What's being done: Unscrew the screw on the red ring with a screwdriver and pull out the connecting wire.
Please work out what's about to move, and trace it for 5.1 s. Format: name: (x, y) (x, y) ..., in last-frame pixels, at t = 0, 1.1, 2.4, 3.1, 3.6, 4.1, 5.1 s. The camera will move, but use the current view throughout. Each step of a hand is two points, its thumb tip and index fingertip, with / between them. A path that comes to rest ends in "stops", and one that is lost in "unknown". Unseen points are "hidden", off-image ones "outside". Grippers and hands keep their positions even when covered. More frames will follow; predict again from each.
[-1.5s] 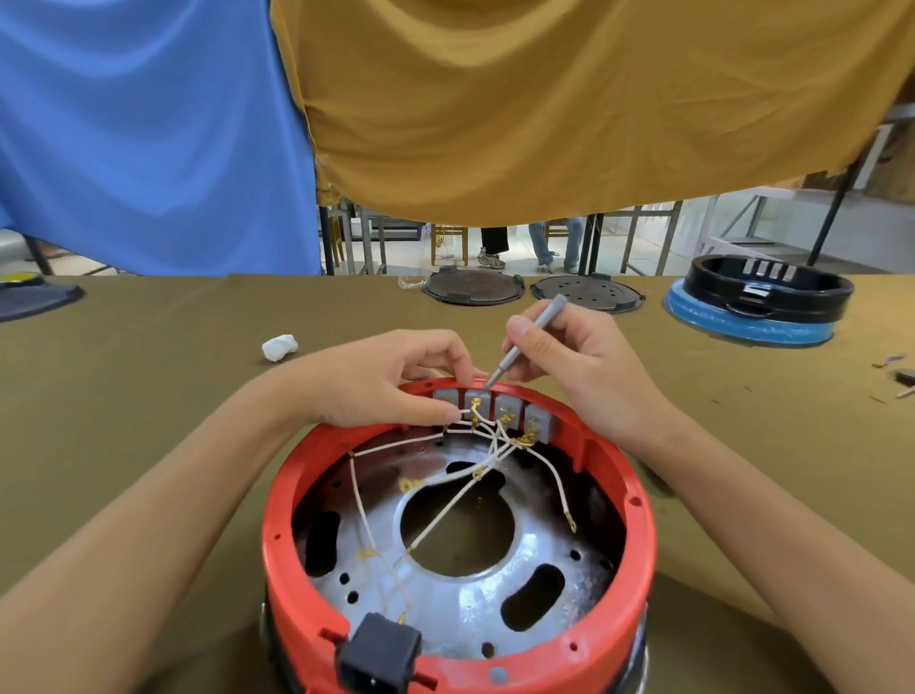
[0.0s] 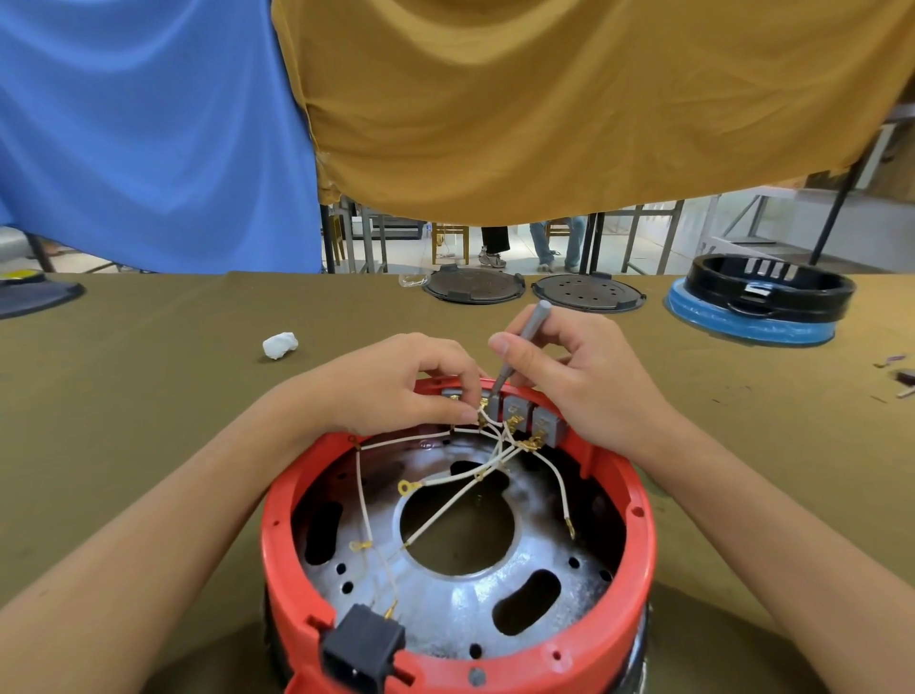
slim grey screwdriver: (522, 345) (528, 339) (501, 355) (515, 339) (497, 351) (523, 347) (512, 347)
right hand: (495, 336)/(500, 358) (506, 322)/(507, 352) (473, 355)/(486, 375) (489, 320)/(495, 354) (470, 356)/(486, 375) (501, 321)/(501, 358) (486, 336)/(496, 359)

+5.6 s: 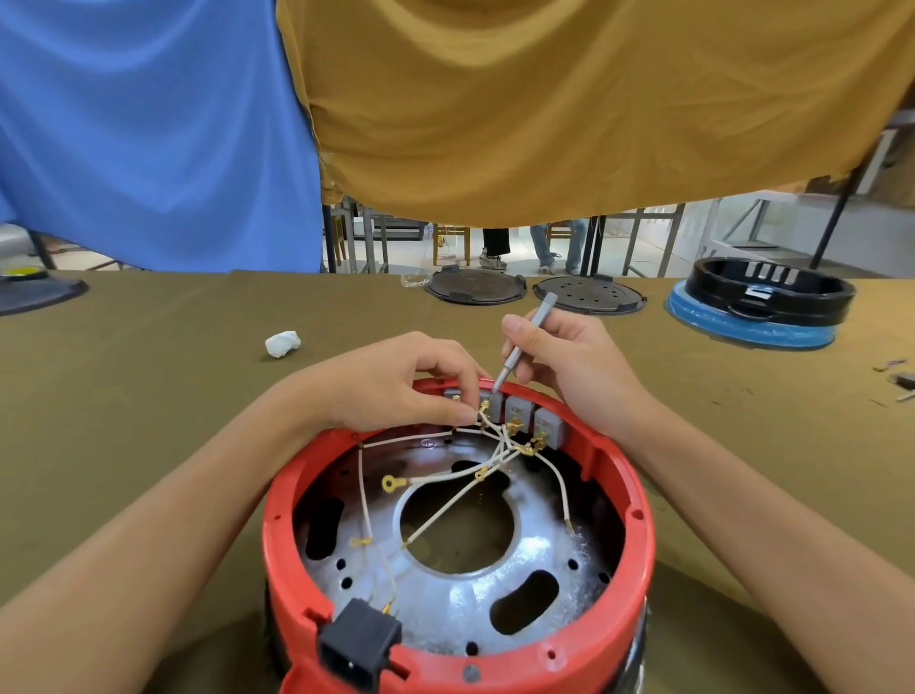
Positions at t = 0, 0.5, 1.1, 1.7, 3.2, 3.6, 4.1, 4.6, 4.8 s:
white wire with brass terminals: (475, 469) (469, 473) (466, 476) (468, 484) (465, 477) (465, 475) (460, 478) stops

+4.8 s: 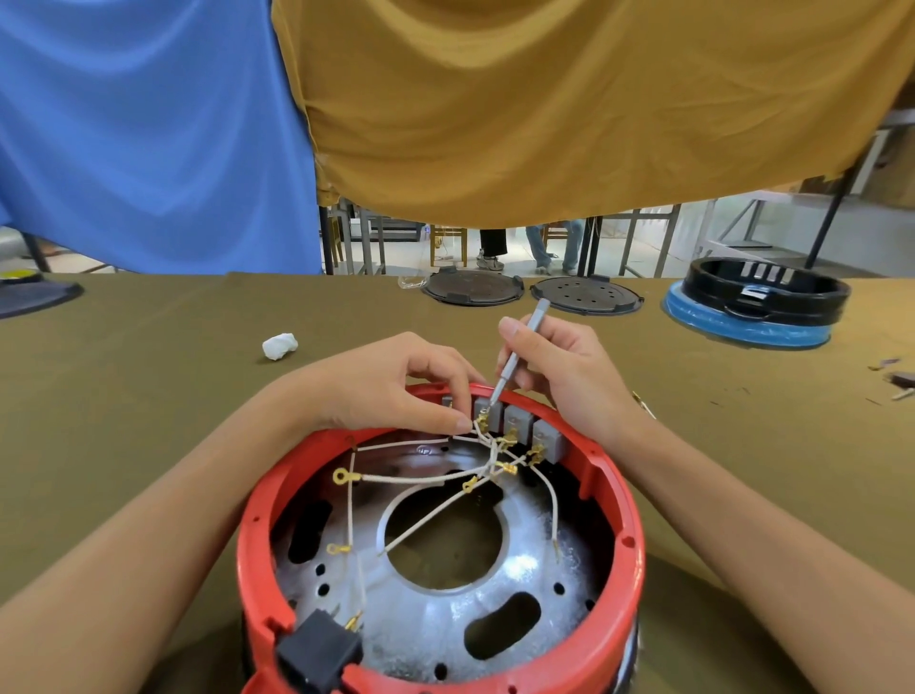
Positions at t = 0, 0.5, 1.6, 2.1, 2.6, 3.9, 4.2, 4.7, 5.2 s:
red ring appliance housing: (440, 544) (439, 540) (445, 559) (417, 553) (413, 561) stops
slim grey screwdriver: (518, 353) (517, 355) (549, 341) (539, 349) (535, 357) stops
white wire with brass terminals: (456, 475) (461, 482) (461, 482) (461, 482) (462, 489) stops
left hand: (470, 427)/(468, 426) (475, 423)/(467, 387) (481, 402)/(498, 397) (455, 378)/(456, 375) (498, 421)/(483, 438) (495, 426)/(489, 438) (493, 428)/(489, 443) (495, 429)/(486, 440) (494, 431)/(482, 441)
right hand: (503, 321)/(498, 365) (514, 321)/(503, 363) (536, 306)/(535, 357) (525, 320)/(528, 360) (522, 320)/(529, 363) (515, 324)/(525, 366) stops

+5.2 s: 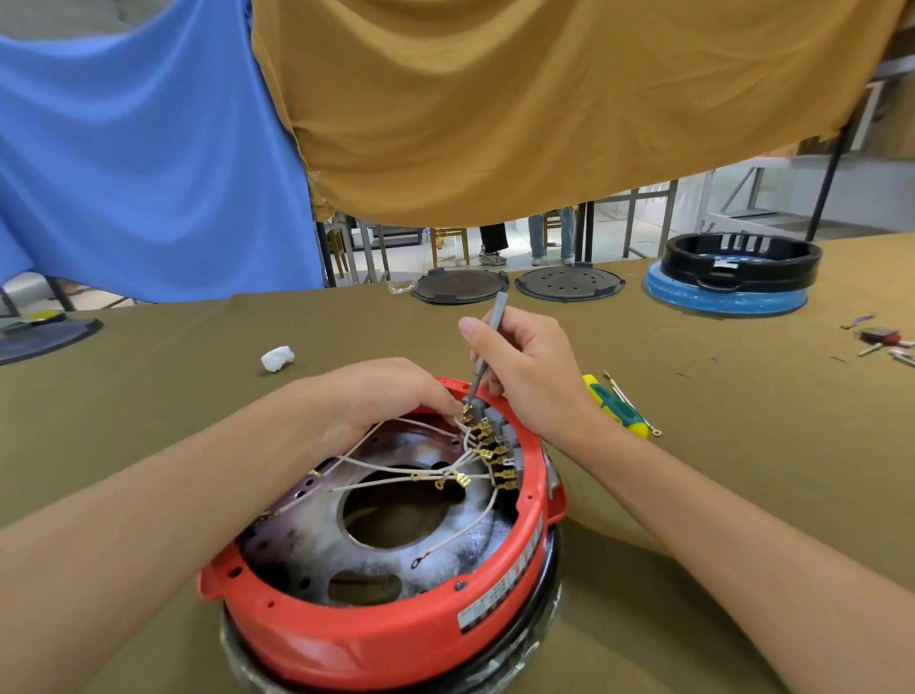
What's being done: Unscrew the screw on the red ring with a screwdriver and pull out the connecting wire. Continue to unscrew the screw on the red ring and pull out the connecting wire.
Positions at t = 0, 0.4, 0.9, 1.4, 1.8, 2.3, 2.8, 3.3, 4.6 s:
slim grey screwdriver: (486, 348) (491, 351) (489, 349) (489, 354) (491, 351) (489, 350) (481, 363) (498, 350) (640, 301)
white wire with brass terminals: (430, 471) (429, 473) (429, 474) (424, 475) (425, 476) (425, 477) (422, 483) (417, 475) (611, 331)
left hand: (459, 416)/(452, 426) (456, 420)/(450, 430) (459, 419)/(458, 433) (457, 418)/(453, 430) (458, 423)/(456, 434) (457, 417)/(452, 424) (453, 426)/(446, 433) (451, 418)/(451, 431) (443, 378)/(440, 355)
right hand: (465, 318)/(477, 358) (472, 320)/(478, 360) (473, 318)/(479, 358) (473, 321)/(478, 363) (473, 320)/(479, 362) (470, 317)/(474, 360) (464, 330)/(473, 373) (485, 314)/(486, 359) (579, 283)/(571, 298)

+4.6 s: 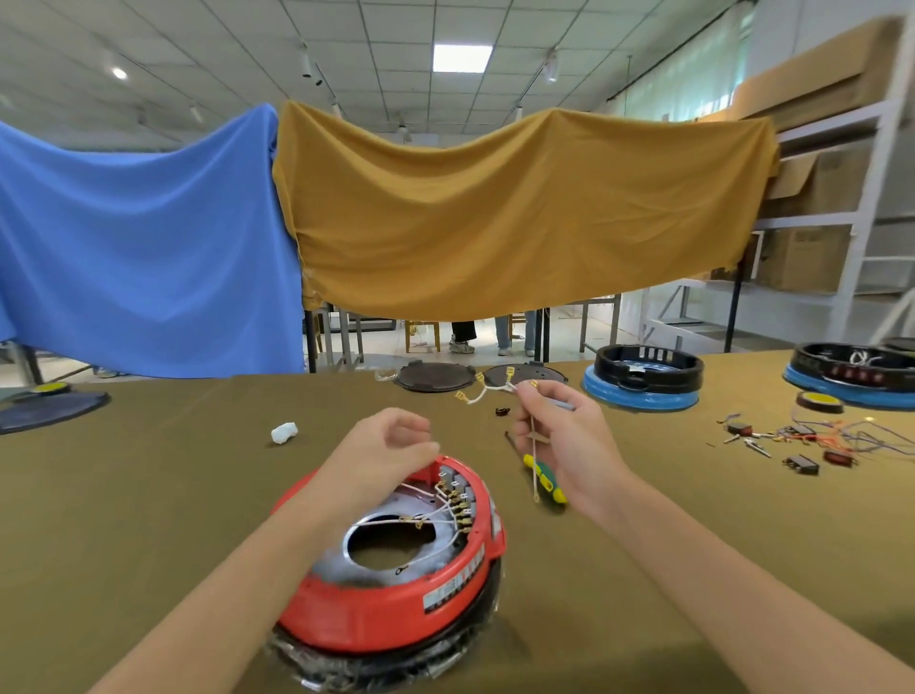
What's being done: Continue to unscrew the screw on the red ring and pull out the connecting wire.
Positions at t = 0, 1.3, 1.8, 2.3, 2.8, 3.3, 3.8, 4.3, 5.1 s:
red ring appliance housing: (389, 551) (440, 509) (446, 510) (451, 514) (456, 514) (453, 512) (449, 525) stops
slim grey screwdriver: (550, 401) (612, 413) (582, 436) (579, 439) (587, 429) (531, 400) (504, 409) (505, 412) (502, 419)
white wire with brass terminals: (532, 418) (582, 444) stops
white wire with brass terminals: (455, 528) (455, 528) (455, 528) (455, 528) (455, 528) (455, 528) (499, 464) stops
left hand: (434, 444)/(432, 430) (373, 456)/(381, 455) (379, 444)/(378, 459) (371, 463)/(371, 472) (371, 464)/(396, 459) (420, 437)/(412, 427) (488, 465)/(476, 463) (480, 454)/(474, 462) (478, 453)/(480, 461)
right hand: (516, 389)/(512, 397) (597, 422)/(596, 416) (571, 450)/(565, 436) (566, 454)/(563, 441) (566, 444)/(572, 424) (522, 394)/(518, 398) (495, 398)/(494, 412) (493, 398)/(503, 419) (486, 412)/(496, 427)

